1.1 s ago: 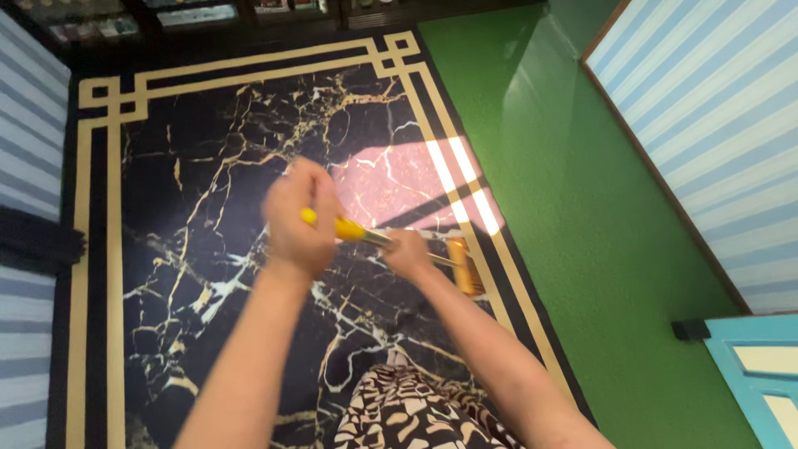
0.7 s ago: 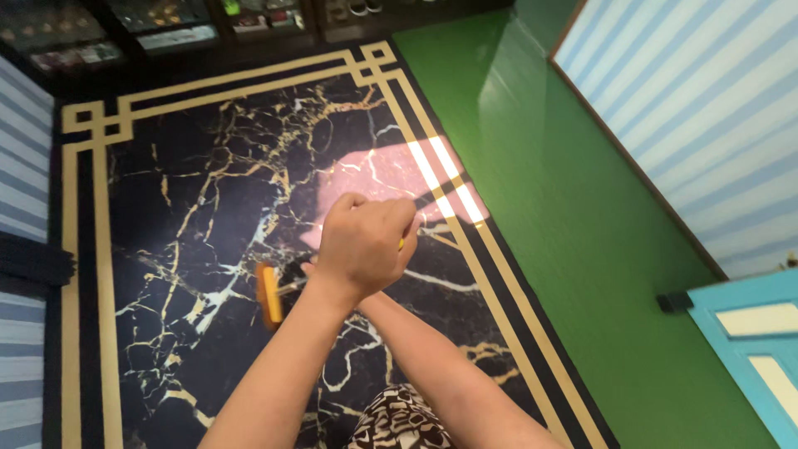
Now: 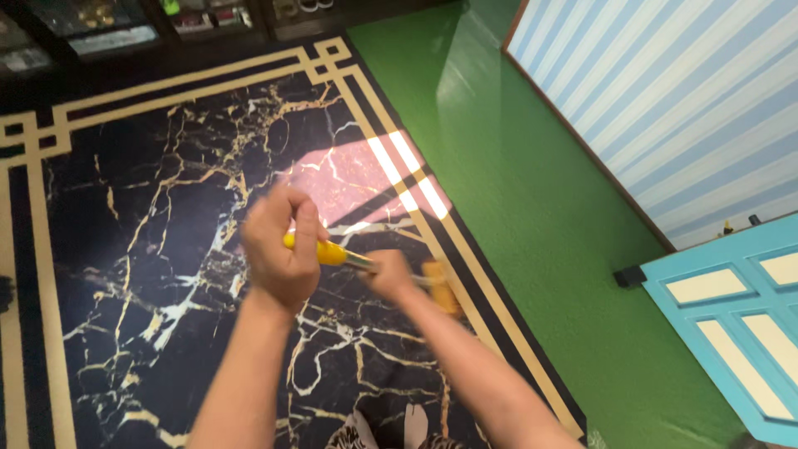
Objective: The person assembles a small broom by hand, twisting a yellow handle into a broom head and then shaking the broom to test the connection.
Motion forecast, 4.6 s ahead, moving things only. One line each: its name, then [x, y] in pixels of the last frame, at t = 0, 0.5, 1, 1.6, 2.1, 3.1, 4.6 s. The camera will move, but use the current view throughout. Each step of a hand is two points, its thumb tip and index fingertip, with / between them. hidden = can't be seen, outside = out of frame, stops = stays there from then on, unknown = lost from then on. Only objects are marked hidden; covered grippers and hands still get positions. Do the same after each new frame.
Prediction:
yellow-handled broom with orange head: [374, 266] [404, 263] [358, 240] [446, 279] [412, 282] outside outside
left hand: [313, 208]/[316, 220] [405, 245]/[398, 247] [343, 180]/[343, 191] [387, 247]/[390, 256] [459, 251]/[449, 260] [416, 416]/[406, 427] outside
right hand: [360, 272]/[366, 272] [384, 277]/[389, 274] [336, 245]/[340, 244] [421, 282]/[424, 282] [338, 278]/[330, 261] [280, 390]/[271, 367] [491, 417]/[492, 414]

